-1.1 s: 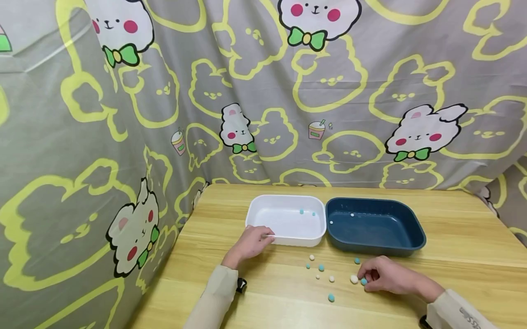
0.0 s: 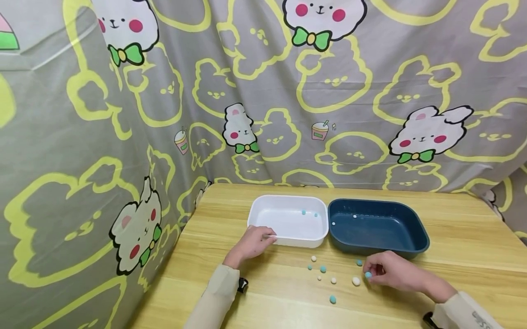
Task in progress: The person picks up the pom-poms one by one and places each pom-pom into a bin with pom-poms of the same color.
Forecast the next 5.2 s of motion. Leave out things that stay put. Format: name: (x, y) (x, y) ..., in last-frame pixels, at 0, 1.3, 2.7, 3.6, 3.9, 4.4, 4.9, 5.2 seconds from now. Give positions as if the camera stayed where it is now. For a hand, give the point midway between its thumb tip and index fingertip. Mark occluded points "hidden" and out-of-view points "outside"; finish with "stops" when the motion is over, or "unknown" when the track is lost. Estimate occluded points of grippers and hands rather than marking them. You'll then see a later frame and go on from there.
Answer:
light blue pom-pom: (368, 275) (361, 266) (350, 254) (344, 248) (340, 245) (332, 238) stops
right hand: (368, 281) (348, 259) (330, 234) (321, 226) (320, 225) (320, 224) (321, 220) (320, 218)

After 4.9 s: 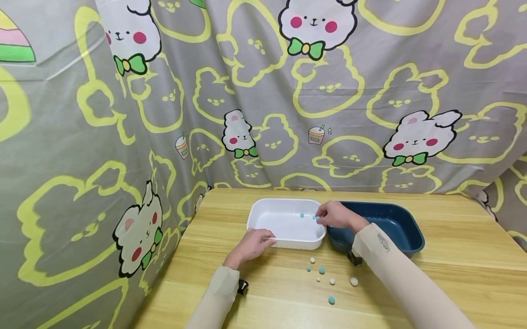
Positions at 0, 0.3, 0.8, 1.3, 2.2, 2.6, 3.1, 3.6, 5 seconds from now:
light blue pom-pom: (318, 218) (318, 217) (313, 215) (281, 235) stops
right hand: (318, 221) (317, 220) (313, 218) (310, 217) (333, 221) (349, 235) (373, 255) (371, 271) (355, 274)

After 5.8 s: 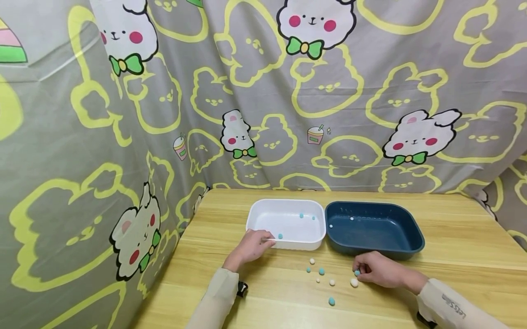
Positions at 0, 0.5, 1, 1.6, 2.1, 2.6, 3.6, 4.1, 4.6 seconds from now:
light blue pom-pom: (357, 272) (360, 273) (356, 273) (349, 267) (340, 257) (329, 235) (314, 216) (310, 214) (312, 212)
right hand: (358, 278) (360, 279) (357, 279) (350, 274) (341, 263) (329, 240) (314, 220) (311, 217) (312, 216)

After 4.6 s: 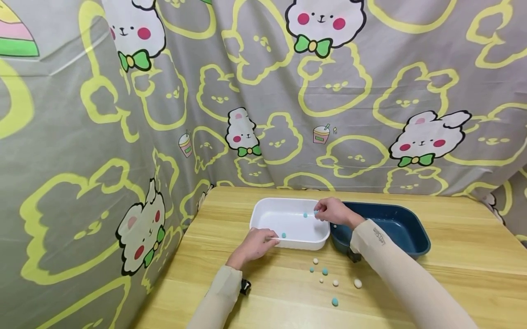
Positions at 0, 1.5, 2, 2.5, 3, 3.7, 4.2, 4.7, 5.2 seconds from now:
light blue pom-pom: (316, 212) (294, 221) stops
right hand: (316, 216) (318, 215) (322, 221) (325, 237) (332, 260) (337, 301) (335, 305) stops

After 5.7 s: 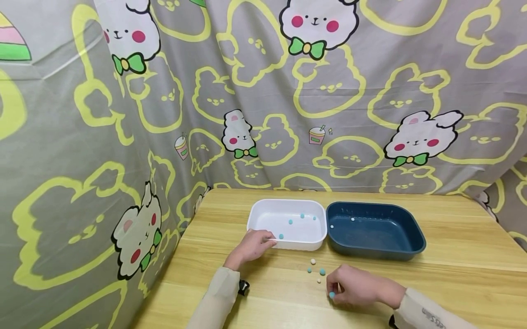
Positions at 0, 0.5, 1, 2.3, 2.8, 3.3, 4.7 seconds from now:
light blue pom-pom: (332, 295) (332, 280) (333, 267) (333, 239) (333, 236) (330, 231) (319, 219)
right hand: (332, 301) (333, 286) (333, 272) (333, 244) (333, 239) (331, 233) (318, 223)

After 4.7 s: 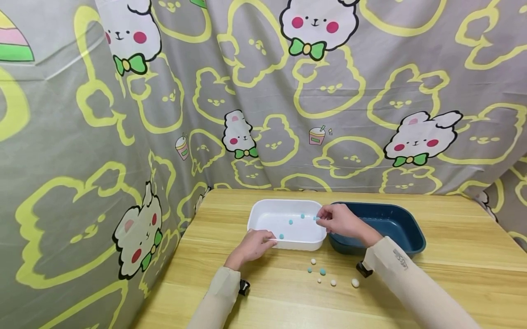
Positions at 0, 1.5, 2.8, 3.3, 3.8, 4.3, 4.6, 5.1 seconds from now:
light blue pom-pom: (319, 219) (313, 214) (310, 212) (294, 238) hidden hidden hidden hidden
right hand: (318, 223) (313, 217) (311, 216) (312, 216) (317, 221) (320, 235) (323, 245) (324, 263)

